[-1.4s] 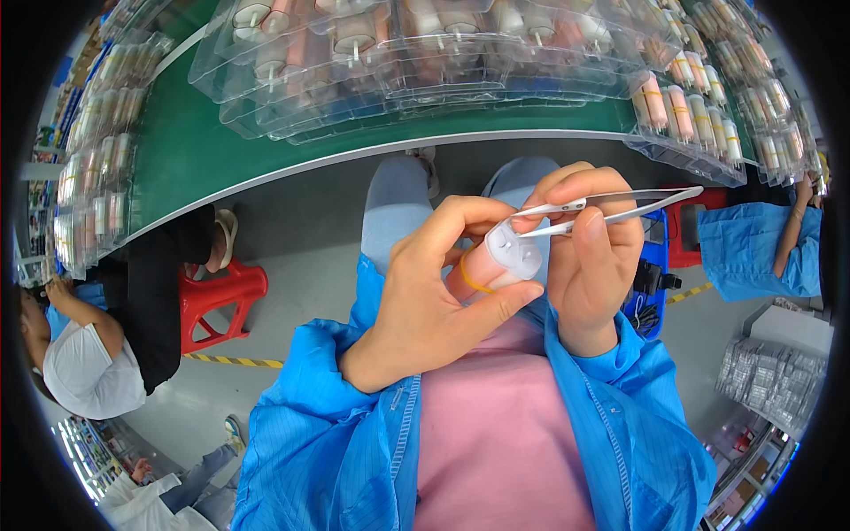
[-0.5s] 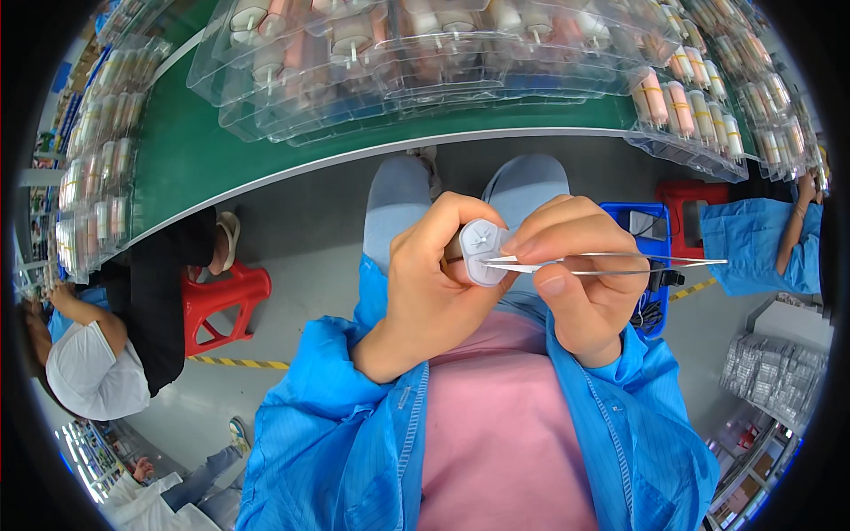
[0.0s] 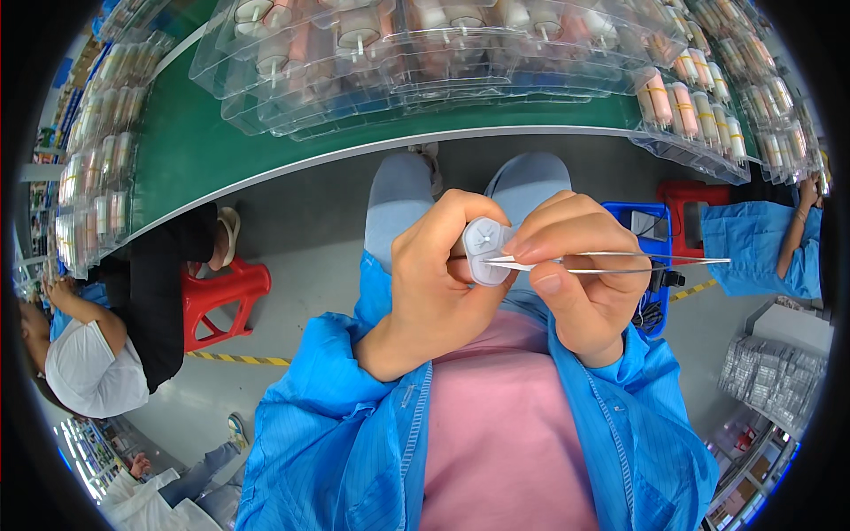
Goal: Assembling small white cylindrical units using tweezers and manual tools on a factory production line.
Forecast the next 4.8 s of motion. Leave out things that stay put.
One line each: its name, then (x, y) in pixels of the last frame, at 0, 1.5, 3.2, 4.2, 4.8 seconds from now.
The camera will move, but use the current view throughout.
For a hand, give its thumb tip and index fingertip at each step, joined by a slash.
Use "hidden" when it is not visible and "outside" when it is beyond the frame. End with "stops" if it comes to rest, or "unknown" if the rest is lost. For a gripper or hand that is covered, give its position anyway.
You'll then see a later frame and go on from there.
metal tweezers with white tips: (606, 263) (610, 257) (606, 266) (641, 254) (618, 267)
right hand: (516, 276)/(521, 252) (526, 273)/(530, 257) (511, 278)/(520, 259) (590, 263)/(581, 239) (544, 273)/(545, 250)

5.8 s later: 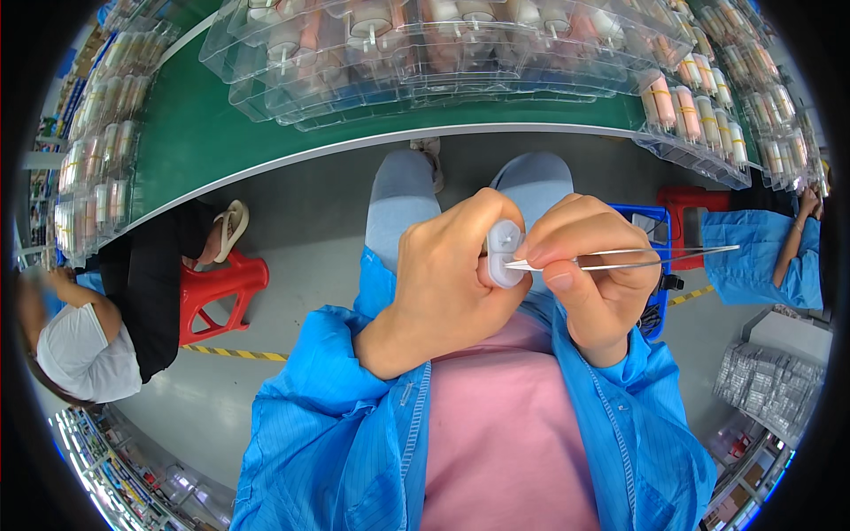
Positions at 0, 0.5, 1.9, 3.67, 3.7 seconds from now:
right hand: (532, 273)/(537, 255) (529, 273)/(538, 261) (571, 272)/(564, 242) (553, 269)/(553, 244) (550, 269)/(551, 245)

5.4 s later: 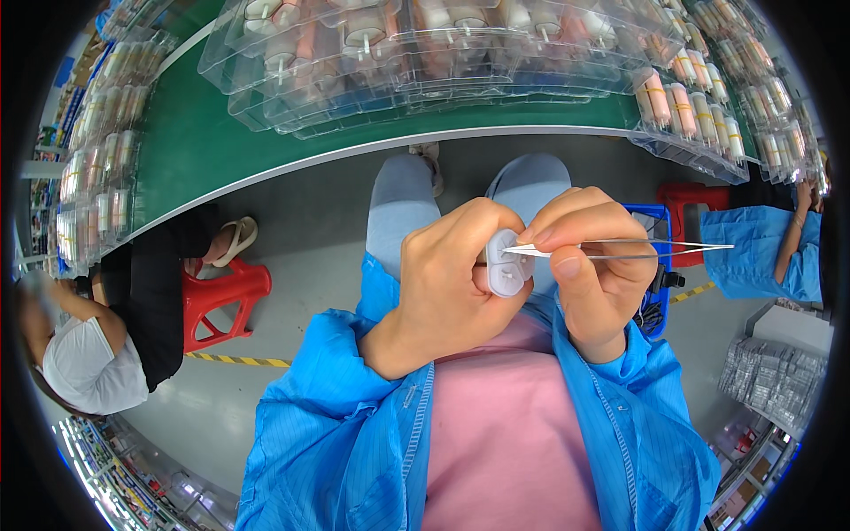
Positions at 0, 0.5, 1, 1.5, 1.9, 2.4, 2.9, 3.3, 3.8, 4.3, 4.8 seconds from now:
bundle of three white-capped cylinders with yellow band: (506, 263) (506, 265) (505, 267) (505, 268) (505, 266) (506, 256) stops
metal tweezers with white tips: (618, 248) (618, 247) (619, 247) (622, 258) (626, 272) (626, 244) (633, 243) (622, 262) (621, 266) (618, 255) (624, 271)

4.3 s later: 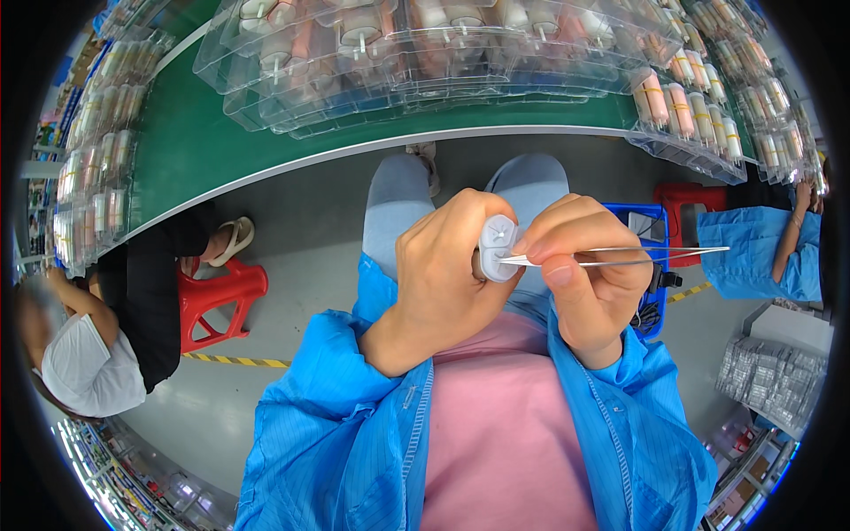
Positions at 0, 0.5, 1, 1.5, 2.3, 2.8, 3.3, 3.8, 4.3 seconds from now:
bundle of three white-capped cylinders with yellow band: (498, 248) (499, 250) (497, 250) (496, 252) (503, 261) (505, 262) (506, 264) (503, 256) (457, 234)
metal tweezers with white tips: (614, 255) (619, 271) (623, 262) (635, 244) (618, 251) (619, 249) (621, 255) (621, 252) (606, 217)
left hand: (522, 252)/(508, 225) (516, 248)/(505, 227) (503, 240)/(501, 227) (523, 247)/(507, 230) (517, 248)/(508, 228) (519, 248)/(510, 230) (526, 251)/(514, 232) (519, 244)/(509, 226) (483, 233)/(477, 216)
right hand: (529, 268)/(537, 250) (514, 276)/(530, 262) (533, 267)/(541, 252) (572, 257)/(567, 229) (532, 256)/(539, 231) (537, 254)/(543, 233) (536, 258)/(546, 240) (522, 252)/(531, 239) (543, 232)/(542, 223)

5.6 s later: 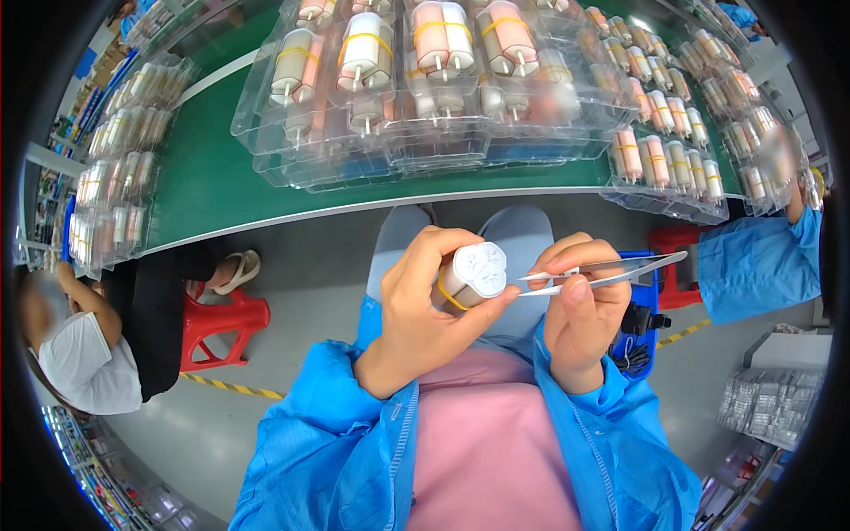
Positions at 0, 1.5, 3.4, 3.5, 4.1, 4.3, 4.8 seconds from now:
metal tweezers with white tips: (603, 273) (586, 266) hidden hidden (576, 281) stops
left hand: (507, 287)/(480, 242) (483, 286)/(473, 249) (501, 332)/(479, 253) (501, 332)/(482, 253) (499, 299)/(509, 237) (499, 304)/(501, 233) (508, 319)/(501, 235)
right hand: (569, 282)/(553, 266) (558, 275)/(542, 248) unknown

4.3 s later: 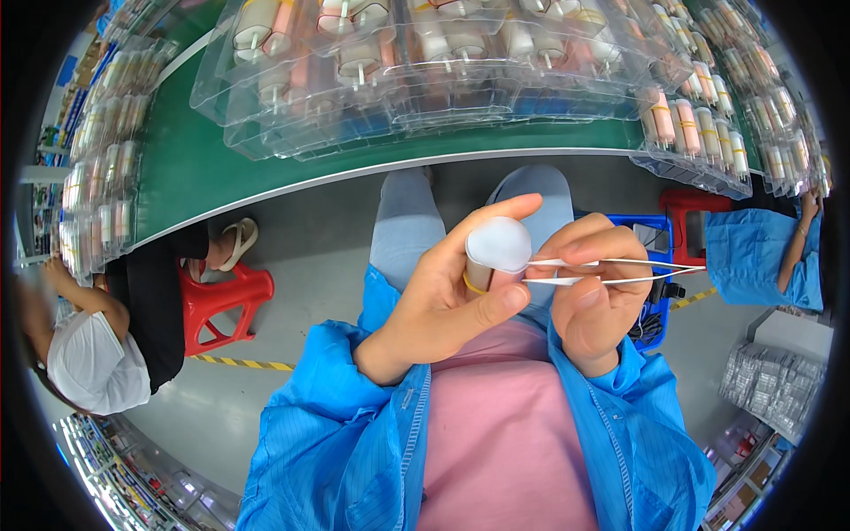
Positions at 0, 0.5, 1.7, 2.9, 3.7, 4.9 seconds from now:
left hand: (530, 289)/(525, 198) (537, 302)/(526, 202) (536, 292)/(521, 202) (537, 305)/(527, 207) (534, 304)/(533, 213) (535, 303)/(523, 207)
right hand: (576, 299)/(567, 253) (575, 278)/(567, 257) (576, 268)/(564, 244) (573, 278)/(559, 255) (574, 274)/(563, 254) (583, 270)/(560, 253)

